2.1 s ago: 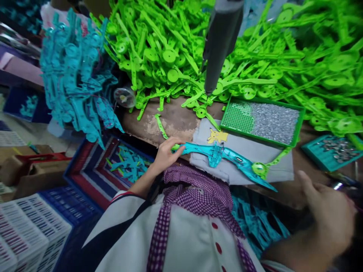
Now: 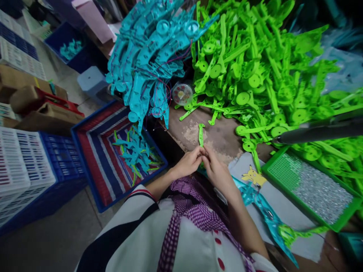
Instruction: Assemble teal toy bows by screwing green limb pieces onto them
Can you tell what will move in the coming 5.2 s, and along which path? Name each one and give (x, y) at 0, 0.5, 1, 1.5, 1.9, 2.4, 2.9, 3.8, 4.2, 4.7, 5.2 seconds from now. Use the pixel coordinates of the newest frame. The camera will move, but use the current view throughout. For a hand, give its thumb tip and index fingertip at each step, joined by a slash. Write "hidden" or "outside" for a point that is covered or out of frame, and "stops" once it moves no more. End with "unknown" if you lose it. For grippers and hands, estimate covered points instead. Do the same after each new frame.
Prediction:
left hand: (203, 158)/(205, 156) (209, 153)/(206, 149) (207, 151)/(206, 152) (209, 152)/(205, 152) (212, 139)/(211, 137) (199, 133)/(204, 130) (199, 134)/(204, 132) (201, 136)/(205, 133) stops
right hand: (203, 158)/(201, 148) (210, 153)/(211, 155) (209, 151)/(210, 152) (208, 153)/(209, 153) (217, 137)/(218, 137) (202, 134)/(203, 136) (203, 134)/(204, 136) (206, 138)/(207, 141) (200, 142)/(198, 143) (200, 144)/(199, 143) (205, 147)/(203, 145)

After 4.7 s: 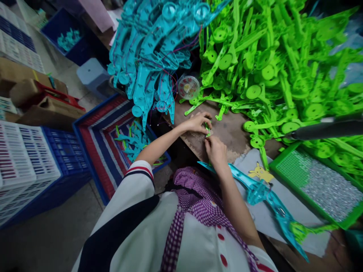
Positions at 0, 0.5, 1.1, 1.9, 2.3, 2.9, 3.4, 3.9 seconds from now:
teal toy bow with green limbs: (257, 191) (260, 191) (261, 190) (265, 193) (259, 192) stops
left hand: (207, 133)/(211, 129) (207, 133)/(211, 129) (207, 133)/(211, 129) (207, 140)/(212, 131) (211, 142)/(210, 133) stops
right hand: (206, 141)/(204, 139) (213, 144)/(209, 142) (212, 147)/(214, 150) (211, 146)/(210, 147) stops

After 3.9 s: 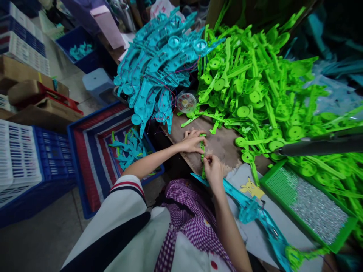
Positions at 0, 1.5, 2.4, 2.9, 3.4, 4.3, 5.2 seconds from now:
left hand: (204, 155)/(204, 146) (205, 154)/(205, 146) (205, 154)/(205, 146) (204, 154)/(205, 146) (206, 166)/(206, 163) (205, 166)/(206, 162) (203, 166)/(208, 173)
right hand: (204, 159)/(203, 159) (205, 163)/(202, 159) (206, 167)/(205, 166) (208, 174)/(205, 170) (210, 169)/(208, 165) (218, 185)/(213, 178) (222, 186)/(219, 183)

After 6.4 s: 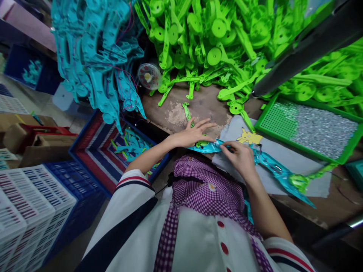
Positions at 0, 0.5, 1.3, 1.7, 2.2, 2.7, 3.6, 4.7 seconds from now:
teal toy bow with green limbs: (254, 155) (253, 155) (253, 155) (254, 156) (255, 157) (252, 157) (245, 159) (246, 159)
left hand: (192, 138)/(216, 142) (196, 140)/(216, 145) (198, 141)/(216, 145) (199, 141)/(216, 146) (199, 140)/(216, 145) (196, 136)/(203, 126) (183, 119)/(184, 117) (186, 119)/(185, 113)
right hand: (221, 145)/(221, 147) (220, 143)/(222, 145) (220, 143)/(223, 146) (232, 144)/(235, 149) (233, 144)/(235, 149) (227, 144)/(228, 141) (205, 144)/(206, 138) (203, 126)/(203, 127)

